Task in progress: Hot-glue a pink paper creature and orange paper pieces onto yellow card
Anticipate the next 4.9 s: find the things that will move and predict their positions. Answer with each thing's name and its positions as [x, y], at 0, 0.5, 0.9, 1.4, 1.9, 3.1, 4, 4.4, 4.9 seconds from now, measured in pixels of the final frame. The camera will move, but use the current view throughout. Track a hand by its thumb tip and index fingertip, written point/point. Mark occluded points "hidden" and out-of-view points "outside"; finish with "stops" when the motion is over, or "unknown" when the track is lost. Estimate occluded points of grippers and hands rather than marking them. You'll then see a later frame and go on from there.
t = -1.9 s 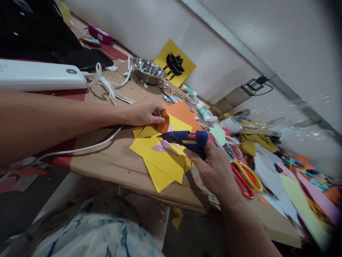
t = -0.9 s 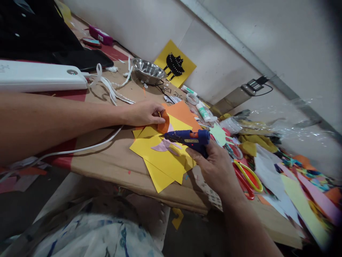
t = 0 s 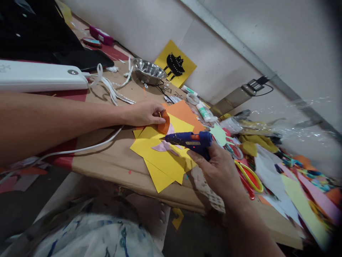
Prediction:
blue hot glue gun: [193, 140] [189, 134] [194, 138] [196, 142] [196, 141] [202, 141] [215, 132] stops
small orange paper piece: [165, 124] [165, 121] [165, 124] [166, 124] [165, 124] [164, 128] [164, 130] [162, 131] [163, 134]
left hand: [165, 122]/[164, 124] [165, 123]/[164, 125] [165, 123]/[164, 125] [166, 123]/[163, 126] [165, 123]/[164, 125] [164, 133]/[163, 131] [166, 136]/[165, 137] [162, 138]/[164, 138] [164, 139]/[162, 141]
right hand: [188, 149]/[187, 142] [184, 142]/[183, 135] [188, 146]/[188, 139] [191, 152]/[190, 143] [190, 151]/[188, 142] [196, 151]/[196, 151] [212, 140]/[208, 137] stops

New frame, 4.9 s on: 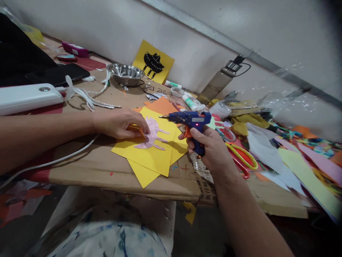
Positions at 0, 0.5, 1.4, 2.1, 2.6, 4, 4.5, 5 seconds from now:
blue hot glue gun: [191, 120] [192, 121] [193, 120] [195, 121] [194, 122] [205, 117] [195, 118] [206, 118]
left hand: [144, 137]/[144, 139] [142, 137]/[142, 139] [140, 140]/[142, 146] [140, 140]/[141, 145] [139, 141]/[139, 147] unknown
right hand: [188, 128]/[188, 127] [189, 129]/[189, 128] [190, 129]/[189, 128] [191, 129]/[191, 129] [192, 129]/[191, 130] [194, 126]/[198, 121] [191, 124]/[194, 117] [196, 124]/[202, 117]

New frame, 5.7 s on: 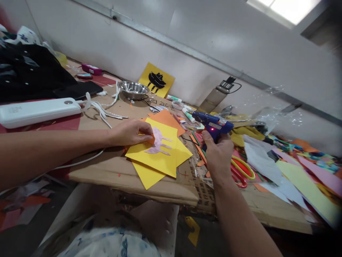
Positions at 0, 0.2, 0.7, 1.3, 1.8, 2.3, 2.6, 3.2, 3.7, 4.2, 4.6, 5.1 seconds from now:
blue hot glue gun: [213, 124] [215, 119] [201, 137] [179, 149] [178, 147] [180, 148] [182, 148] [183, 145] [179, 131] [180, 134] stops
small orange paper piece: [151, 140] [157, 139] [158, 140] [157, 138] [156, 139] [156, 139] [157, 140] [157, 139] [155, 132] stops
yellow card with pink paper creature: [156, 146] [162, 145] [164, 147] [159, 142] stops
left hand: [151, 138]/[151, 139] [157, 139]/[158, 139] [158, 140]/[156, 141] [160, 139]/[158, 140] [160, 139]/[157, 140] [159, 139]/[157, 141] [159, 139]/[157, 139] [159, 137]/[157, 138] [155, 129]/[155, 131] [157, 131]/[156, 132] stops
right hand: [202, 130]/[205, 133] [203, 123]/[205, 123] [192, 146]/[193, 145] [176, 155]/[175, 149] [176, 154]/[177, 150] [178, 155]/[179, 152] [180, 155]/[181, 151] [180, 152]/[180, 145] [178, 139]/[176, 134] stops

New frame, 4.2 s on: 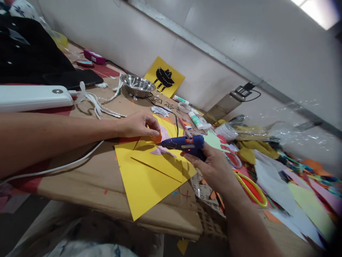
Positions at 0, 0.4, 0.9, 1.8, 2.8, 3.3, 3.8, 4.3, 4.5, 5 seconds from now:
blue hot glue gun: [186, 144] [186, 144] [186, 144] [184, 146] [180, 146] [178, 144] [175, 143] [176, 143] [177, 146] [180, 149]
right hand: [185, 153]/[180, 145] [185, 153]/[181, 146] [184, 153]/[181, 144] [182, 155]/[179, 150] [178, 154]/[176, 148] [177, 153]/[175, 146] [175, 152]/[174, 148] [176, 152]/[175, 145] [176, 155]/[174, 147] [179, 157]/[177, 151]

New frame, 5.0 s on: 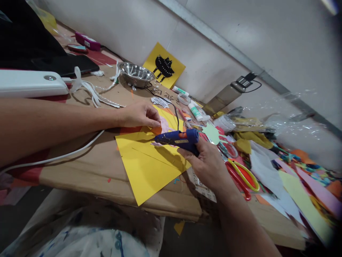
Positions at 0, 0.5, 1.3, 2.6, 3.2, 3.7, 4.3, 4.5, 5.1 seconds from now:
blue hot glue gun: [181, 139] [182, 139] [187, 139] [188, 138] [186, 140] [194, 135] [191, 136] [190, 137] [190, 141]
left hand: [160, 128]/[157, 127] [160, 128]/[157, 127] [159, 131]/[157, 130] [158, 133]/[156, 132] [158, 133]/[155, 132] [157, 136]/[157, 135] [159, 133]/[157, 131] stops
right hand: [180, 147]/[177, 142] [180, 148]/[177, 141] [185, 147]/[182, 141] [187, 147]/[185, 139] [184, 149]/[182, 143] [188, 145]/[187, 141] [187, 145]/[186, 140] [187, 146]/[185, 138] [188, 149]/[186, 141]

